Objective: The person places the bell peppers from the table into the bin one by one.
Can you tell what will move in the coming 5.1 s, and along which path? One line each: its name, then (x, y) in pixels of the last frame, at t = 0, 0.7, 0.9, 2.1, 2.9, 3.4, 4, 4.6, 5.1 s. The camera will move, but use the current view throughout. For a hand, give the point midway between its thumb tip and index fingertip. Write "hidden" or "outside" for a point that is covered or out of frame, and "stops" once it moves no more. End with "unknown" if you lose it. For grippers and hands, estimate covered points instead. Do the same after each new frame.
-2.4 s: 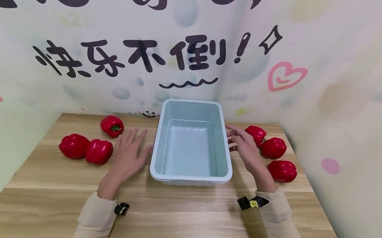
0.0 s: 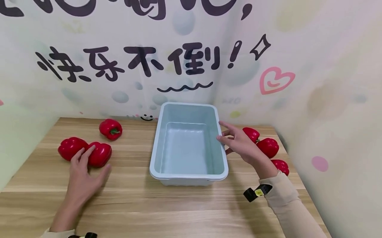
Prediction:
red bell pepper: (100, 155) (100, 154) (100, 154) (101, 152) (102, 151) (103, 150) (107, 146) (115, 136) (120, 129)
left hand: (102, 155) (105, 152) (106, 150) (105, 147) (106, 145) (103, 141) (104, 137) (113, 127) (118, 119)

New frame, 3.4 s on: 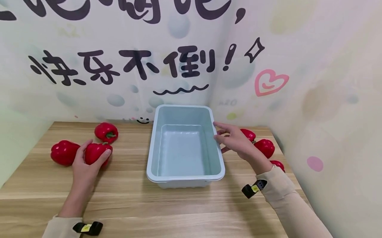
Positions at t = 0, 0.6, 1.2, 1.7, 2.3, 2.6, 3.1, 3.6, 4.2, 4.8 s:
red bell pepper: (98, 153) (102, 150) (110, 140) (115, 133) (124, 127) (129, 122) (135, 118) (141, 116) (151, 113) (160, 115)
left hand: (98, 145) (99, 140) (108, 130) (113, 122) (122, 115) (128, 111) (134, 107) (140, 105) (151, 103) (162, 108)

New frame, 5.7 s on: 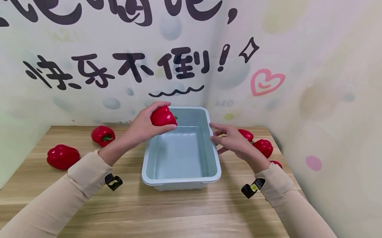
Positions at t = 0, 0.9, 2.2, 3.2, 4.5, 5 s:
red bell pepper: (163, 118) (189, 166) stops
left hand: (171, 116) (171, 115) (137, 125) (104, 148) (60, 168) (56, 166)

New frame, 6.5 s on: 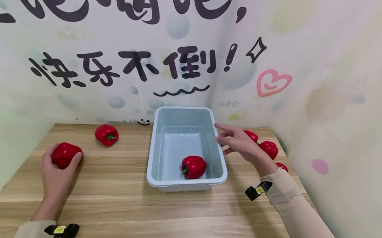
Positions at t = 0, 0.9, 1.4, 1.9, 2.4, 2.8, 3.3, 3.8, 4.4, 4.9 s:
red bell pepper: (67, 155) (68, 153) (68, 153) (67, 155) (64, 156) (65, 156) (68, 153) (74, 149) (79, 144) (83, 140)
left hand: (67, 150) (72, 145) (71, 146) (68, 147) (63, 146) (64, 146) (68, 142) (74, 138) (78, 133) (83, 128)

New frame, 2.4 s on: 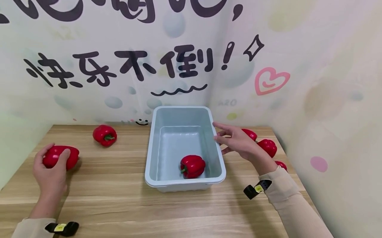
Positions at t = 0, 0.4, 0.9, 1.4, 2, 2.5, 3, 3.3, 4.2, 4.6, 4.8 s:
red bell pepper: (61, 157) (63, 157) (65, 154) (71, 150) (76, 146) (80, 141) (88, 139) (96, 136) (117, 127) (127, 124) (131, 124)
left hand: (61, 148) (62, 147) (65, 143) (71, 139) (75, 134) (80, 129) (89, 125) (97, 123) (119, 115) (129, 112) (133, 112)

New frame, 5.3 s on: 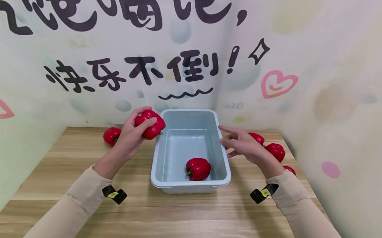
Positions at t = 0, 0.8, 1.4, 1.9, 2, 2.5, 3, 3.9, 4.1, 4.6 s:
red bell pepper: (150, 124) (166, 123) (175, 122) (182, 123) (184, 124) (183, 153) stops
left hand: (153, 114) (172, 116) (184, 117) (191, 125) (193, 127) (195, 117) (186, 116) (165, 115) (160, 116) (144, 122)

